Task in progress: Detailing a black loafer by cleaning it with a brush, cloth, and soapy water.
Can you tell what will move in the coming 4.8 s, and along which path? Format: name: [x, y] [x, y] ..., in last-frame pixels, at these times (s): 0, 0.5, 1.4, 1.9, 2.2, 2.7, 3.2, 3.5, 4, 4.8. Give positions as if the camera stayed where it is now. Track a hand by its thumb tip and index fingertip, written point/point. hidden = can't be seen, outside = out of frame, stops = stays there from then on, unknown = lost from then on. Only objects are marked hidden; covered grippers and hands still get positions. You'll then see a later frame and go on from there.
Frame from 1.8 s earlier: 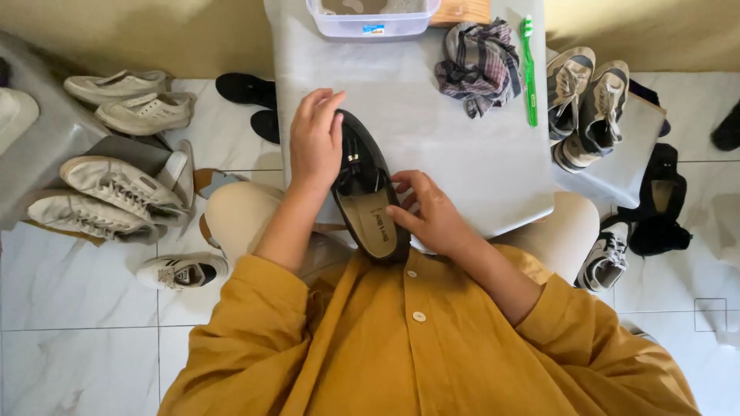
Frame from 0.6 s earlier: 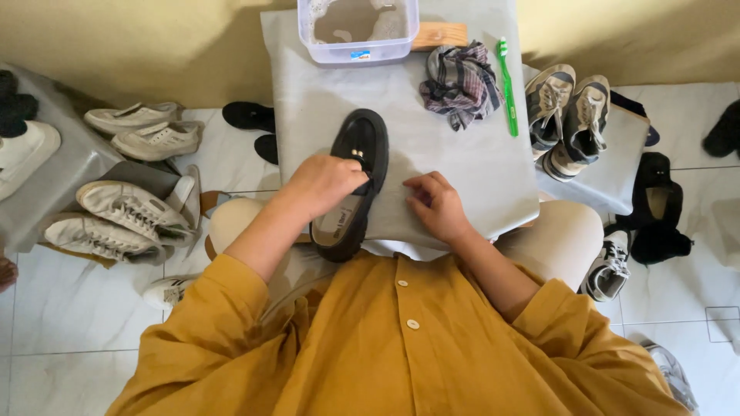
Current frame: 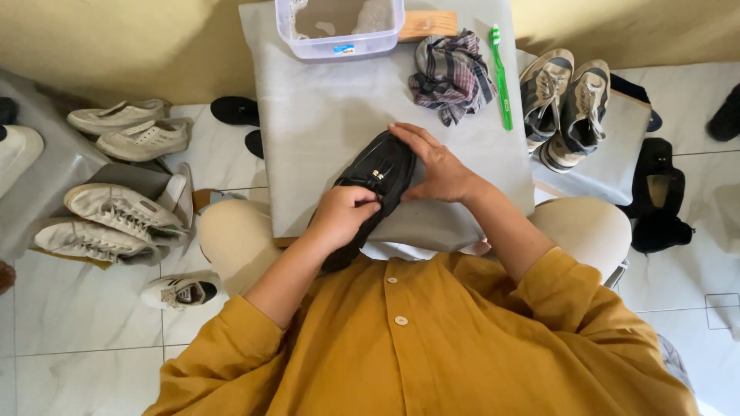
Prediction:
black tassel loafer: [368, 194] [371, 222] [371, 220] [368, 218] [369, 220] [368, 219] [370, 224] stops
left hand: [377, 209]/[377, 201] [377, 248]/[374, 247] [376, 243]/[380, 242] [376, 246]/[379, 248] [377, 250]/[380, 252] [377, 243]/[379, 244] [379, 255]/[378, 255] [384, 258]/[381, 259] [378, 257]/[375, 259] [380, 253]/[377, 255]
right hand: [405, 201]/[390, 125] [419, 244]/[419, 186] [405, 239]/[407, 175] [396, 236]/[392, 187] [396, 232]/[390, 186] [397, 238]/[390, 182] [399, 240]/[390, 186] [400, 242]/[389, 189] stops

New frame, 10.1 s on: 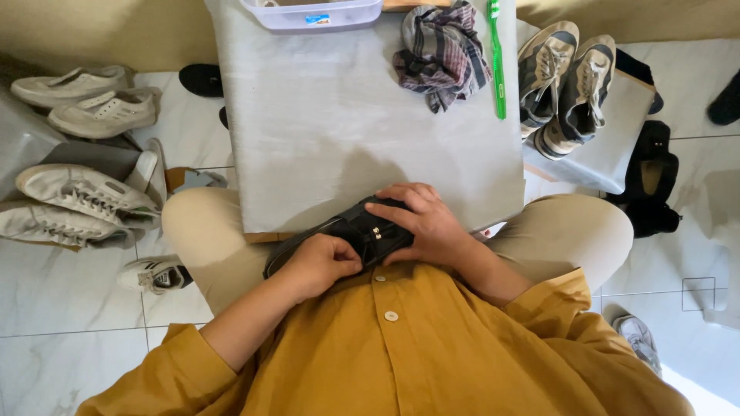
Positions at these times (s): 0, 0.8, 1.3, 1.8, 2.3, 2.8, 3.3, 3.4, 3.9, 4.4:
left hand: [358, 270]/[356, 267] [370, 262]/[368, 262] [357, 265]/[359, 262] [370, 262]/[366, 262] [364, 262]/[361, 260] [369, 262]/[363, 261] [356, 265]/[356, 263] [359, 266]/[356, 265] [366, 265]/[364, 265] [359, 262]/[362, 257]

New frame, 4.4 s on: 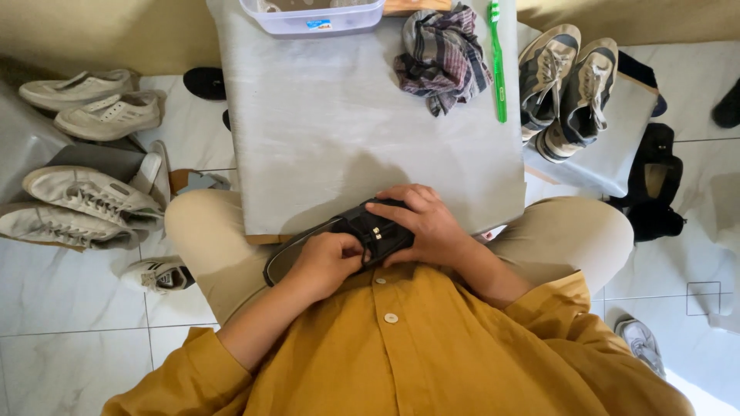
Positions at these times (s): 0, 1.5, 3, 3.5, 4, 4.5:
black tassel loafer: [342, 239] [343, 238] [347, 189] stops
left hand: [360, 262]/[362, 258] [362, 264]/[360, 262] [390, 216]/[370, 167] [365, 213]/[380, 185] [349, 170]/[346, 148] [335, 156]/[322, 169]
right hand: [381, 267]/[369, 205] [382, 267]/[369, 206] [374, 154]/[352, 130] [401, 145]/[384, 136] [380, 176]/[382, 174] [364, 162]/[369, 173]

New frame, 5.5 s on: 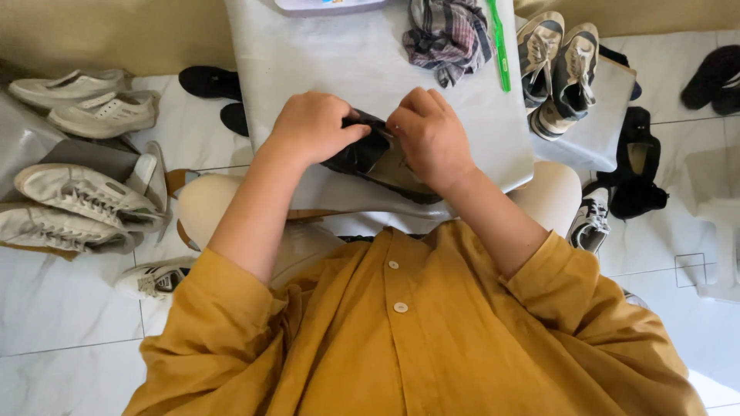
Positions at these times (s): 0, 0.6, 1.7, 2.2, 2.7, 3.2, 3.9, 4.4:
plaid cloth: [447, 36] [447, 36] [447, 36] [442, 33] outside [444, 127] [441, 115] [437, 103]
left hand: [358, 131]/[351, 121] [313, 95]/[327, 93] [314, 99]/[335, 111] [314, 100]/[333, 107] [315, 106]/[331, 112] [314, 100]/[333, 109] [312, 98]/[334, 103] [312, 104]/[331, 102]
right hand: [391, 119]/[394, 127] [351, 212]/[368, 173] [362, 192]/[394, 183] [456, 69]/[461, 38] outside [401, 244]/[393, 185] [369, 253]/[390, 201] [344, 207]/[349, 173]

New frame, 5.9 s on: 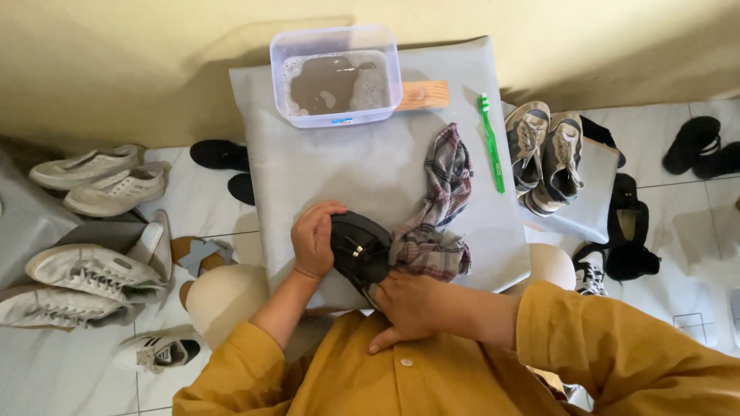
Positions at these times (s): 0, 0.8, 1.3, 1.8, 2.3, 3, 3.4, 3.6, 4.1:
black tassel loafer: [372, 263] [370, 262] [370, 259] [373, 259] [374, 263] [371, 263] [373, 262] [376, 263] [392, 272]
left hand: [328, 216]/[344, 214] [325, 213]/[341, 209] [332, 211]/[353, 212] [332, 215]/[352, 215] [328, 219]/[349, 218] [326, 226]/[345, 213] [329, 228]/[346, 217] [330, 229]/[349, 220] [337, 231]/[353, 223]
right hand: [373, 350]/[382, 293] [344, 311]/[366, 295] [340, 299]/[371, 282] [348, 304]/[376, 281] [355, 305]/[390, 286] [363, 318]/[403, 296] [347, 311]/[387, 292] [352, 309]/[387, 289] [385, 352]/[414, 293]

